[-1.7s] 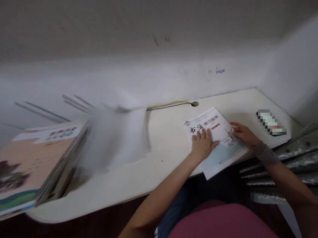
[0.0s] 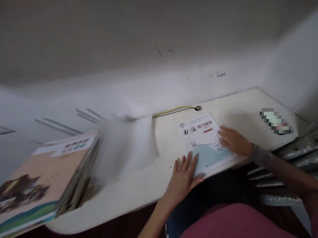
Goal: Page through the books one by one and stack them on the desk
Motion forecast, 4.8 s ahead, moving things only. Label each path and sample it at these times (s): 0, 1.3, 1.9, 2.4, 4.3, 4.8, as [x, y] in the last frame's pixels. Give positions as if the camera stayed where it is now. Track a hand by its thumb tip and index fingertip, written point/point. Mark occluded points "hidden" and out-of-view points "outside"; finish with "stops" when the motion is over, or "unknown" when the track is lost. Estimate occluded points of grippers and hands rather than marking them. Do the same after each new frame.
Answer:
white and teal calligraphy book: [207, 143] [237, 111] stops
clear plastic book cover: hidden hidden [129, 147] [153, 143] [145, 163] [145, 163]
left hand: [201, 178]/[197, 157] [235, 133]/[230, 121] [143, 164]/[146, 165] [152, 150]/[152, 138] unknown
right hand: [220, 142]/[217, 133] [241, 126]/[240, 118] [209, 161]/[205, 150] [168, 169]/[178, 141] [210, 164]/[207, 155] [202, 167]/[196, 157]

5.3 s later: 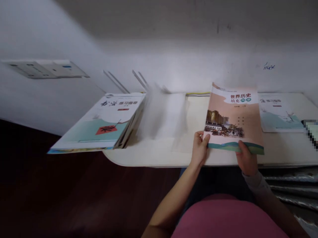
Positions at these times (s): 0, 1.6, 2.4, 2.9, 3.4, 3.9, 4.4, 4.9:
peach world history book: [235, 119] [187, 125] [191, 127] [192, 127] [203, 125] [209, 127] stops
right hand: [238, 150]/[236, 142] [180, 140]/[178, 130] [180, 152]/[181, 144] [208, 137]/[207, 141] [240, 157]/[241, 142] [240, 157]/[243, 140] [241, 154]/[244, 138] [242, 150]/[239, 140]

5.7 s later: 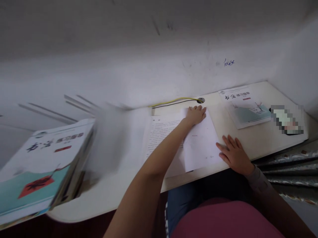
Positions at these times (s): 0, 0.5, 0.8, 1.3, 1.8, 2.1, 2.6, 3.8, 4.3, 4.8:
peach world history book: [183, 141] [183, 142] [181, 142] [183, 144] [183, 142] [183, 142] [184, 143] [188, 142] stops
left hand: [205, 114]/[205, 108] [205, 117]/[206, 111] [215, 165]/[209, 145] [220, 165]/[216, 146] [212, 154]/[208, 135] [214, 152]/[210, 134] [215, 151]/[212, 133] [139, 155]/[143, 143] [143, 154]/[142, 148] [143, 158]/[141, 150]
right hand: [221, 155]/[217, 144] [220, 155]/[216, 144] [225, 149]/[223, 137] [225, 150]/[226, 135] [225, 150]/[225, 134] [225, 150]/[225, 134] [225, 151]/[226, 135] [208, 163]/[205, 151] [203, 158]/[204, 143] [206, 157]/[207, 142]

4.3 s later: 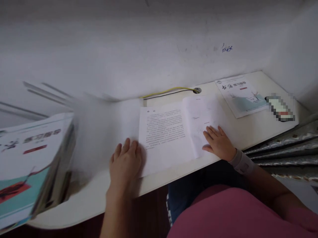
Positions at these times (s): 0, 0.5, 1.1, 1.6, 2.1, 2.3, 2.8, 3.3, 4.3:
peach world history book: [186, 133] [188, 134] [190, 133] [193, 133] [193, 129] [191, 131] [215, 120] [214, 124] [211, 127]
left hand: [139, 147]/[136, 142] [140, 152]/[136, 144] [139, 153]/[136, 145] [140, 152]/[137, 145] [150, 149]/[144, 155] [150, 146]/[147, 152] [216, 104]/[214, 109] [199, 143]/[192, 134] [197, 146]/[192, 135]
right hand: [203, 147]/[204, 133] [207, 146]/[207, 132] [209, 144]/[209, 131] [208, 144]/[205, 133] [183, 170]/[180, 149] [183, 171]/[180, 149] [233, 106]/[208, 103] [233, 122]/[227, 117] [214, 143]/[205, 133]

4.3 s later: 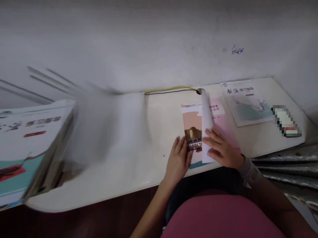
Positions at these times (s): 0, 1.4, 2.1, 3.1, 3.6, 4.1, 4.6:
peach world history book: [209, 134] [197, 137] [198, 129] [197, 130] [195, 131] [191, 130] [193, 129]
left hand: [191, 151]/[188, 139] [152, 153]/[148, 139] [190, 155]/[183, 140] [182, 159]/[180, 146] [179, 157]/[180, 147] [171, 155]/[170, 146] [197, 154]/[185, 138]
right hand: [209, 152]/[202, 140] [165, 162]/[166, 145] [201, 134]/[200, 121] [162, 114]/[160, 106] [162, 115]/[159, 106] [186, 140]/[182, 123] [187, 145]/[184, 127]

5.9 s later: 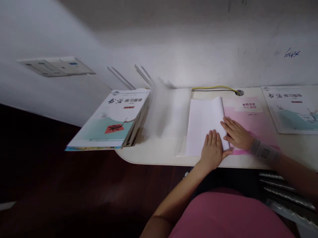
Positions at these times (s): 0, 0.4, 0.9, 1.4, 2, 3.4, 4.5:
peach world history book: [226, 127] [225, 128] [226, 128] [225, 128] [226, 129] [249, 126] [247, 128]
left hand: [232, 152]/[219, 133] [228, 153]/[213, 135] [218, 151]/[208, 133] [195, 148]/[184, 136] [185, 148]/[182, 139] [254, 128]/[246, 112] [265, 143]/[263, 128]
right hand: [223, 138]/[220, 123] [222, 139]/[221, 122] [220, 142]/[221, 125] [185, 148]/[178, 132] [185, 111]/[184, 102] [269, 112]/[267, 111] [265, 119]/[262, 115]

